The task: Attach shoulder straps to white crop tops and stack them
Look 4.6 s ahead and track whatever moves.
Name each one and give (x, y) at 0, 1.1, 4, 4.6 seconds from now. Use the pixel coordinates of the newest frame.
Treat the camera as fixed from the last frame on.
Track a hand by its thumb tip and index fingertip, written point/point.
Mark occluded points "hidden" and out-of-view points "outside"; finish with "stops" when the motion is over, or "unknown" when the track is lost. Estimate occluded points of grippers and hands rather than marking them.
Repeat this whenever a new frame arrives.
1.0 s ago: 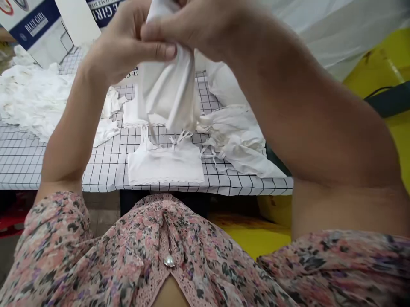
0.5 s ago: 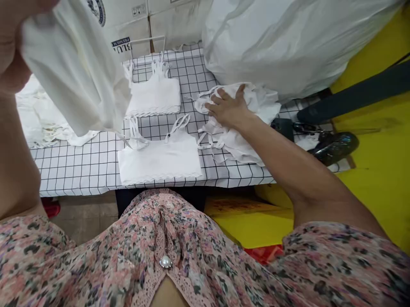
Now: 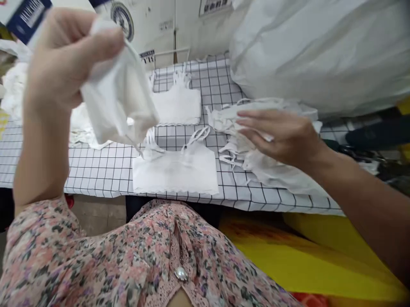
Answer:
white crop top with shoulder straps: (117, 90) (186, 29) (180, 116) (178, 164)

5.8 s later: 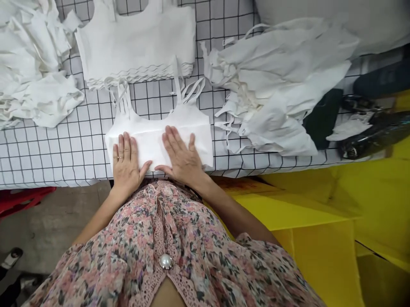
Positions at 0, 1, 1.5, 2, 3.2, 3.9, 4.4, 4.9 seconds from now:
white crop top with shoulder straps: (159, 145) (164, 147) (162, 149) (156, 148) (153, 152) (159, 149) (163, 149) (163, 148)
left hand: (153, 160)/(135, 134) (154, 153)/(135, 129) (153, 152)/(134, 129) (144, 148)/(139, 131) (132, 136)/(134, 136) (144, 143)/(137, 137) (144, 142)/(141, 142) (147, 141)/(146, 143)
right hand: (155, 162)/(161, 130) (123, 105)/(123, 106) (106, 81)/(130, 78) (103, 31)/(121, 26) (121, 127)/(136, 130) (134, 122)/(141, 125) (145, 136)/(150, 140) (143, 136)/(147, 141)

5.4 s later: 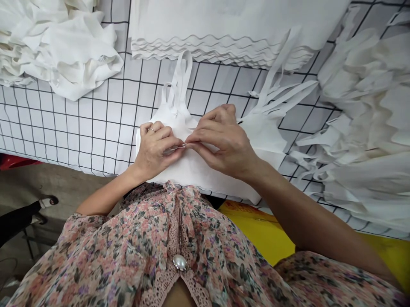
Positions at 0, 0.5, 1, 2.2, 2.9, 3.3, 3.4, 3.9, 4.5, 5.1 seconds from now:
white crop top with shoulder straps: (205, 162) (205, 163) (205, 162) (203, 156) (201, 153) (203, 158) (202, 155) (204, 151) (189, 140) (192, 144)
left hand: (184, 145)/(181, 147) (184, 145)/(182, 147) (184, 145)/(181, 147) (167, 132)/(160, 131) (143, 172)/(148, 169) (169, 168)/(175, 144) (154, 163)/(153, 137) (168, 151)/(171, 125) (232, 146)/(240, 116) (231, 146)/(237, 114)
right hand: (184, 143)/(184, 146) (187, 142)/(187, 148) (188, 140)/(191, 148) (157, 64)/(178, 66) (236, 185)/(238, 159) (198, 180)/(214, 152) (217, 181)/(246, 156) (258, 159)/(254, 136) unknown

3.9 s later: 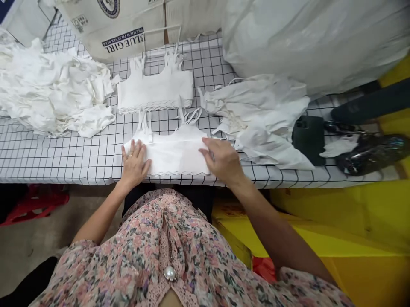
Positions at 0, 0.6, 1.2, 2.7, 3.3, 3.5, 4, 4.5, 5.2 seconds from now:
white crop top with shoulder straps: (172, 153) (165, 153) (166, 154) (167, 160) (164, 152) (170, 148) (172, 149) (169, 155) (169, 155)
left hand: (151, 160)/(149, 143) (190, 150)/(187, 133) (189, 150)/(186, 133) unknown

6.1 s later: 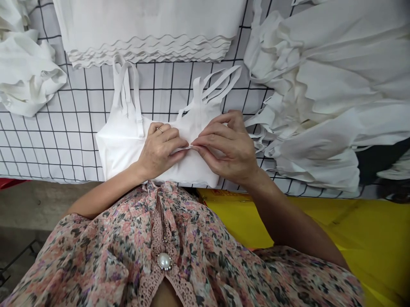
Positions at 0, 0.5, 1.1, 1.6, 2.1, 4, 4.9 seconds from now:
left hand: (188, 143)/(185, 146) (188, 143)/(184, 147) (186, 144)/(185, 147) (186, 144)/(185, 146) (188, 145)/(186, 147) (189, 142)/(183, 142) (147, 159)/(157, 145)
right hand: (192, 144)/(193, 147) (191, 144)/(191, 146) (192, 146)/(191, 147) (191, 146)/(190, 148) (192, 145)/(191, 146) (189, 68)/(212, 74) (181, 146)/(174, 112)

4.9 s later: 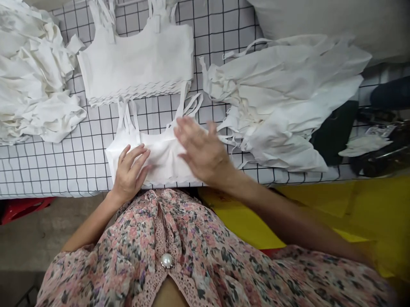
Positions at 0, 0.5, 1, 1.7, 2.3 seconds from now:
left hand: (150, 165)/(155, 149) (150, 170)/(139, 146) (136, 165)/(119, 145) (152, 163)/(150, 139) (121, 169)/(113, 160)
right hand: (173, 149)/(165, 127) (179, 175)/(191, 148) (185, 168)/(204, 140) (179, 143)/(178, 115) (198, 160)/(211, 153)

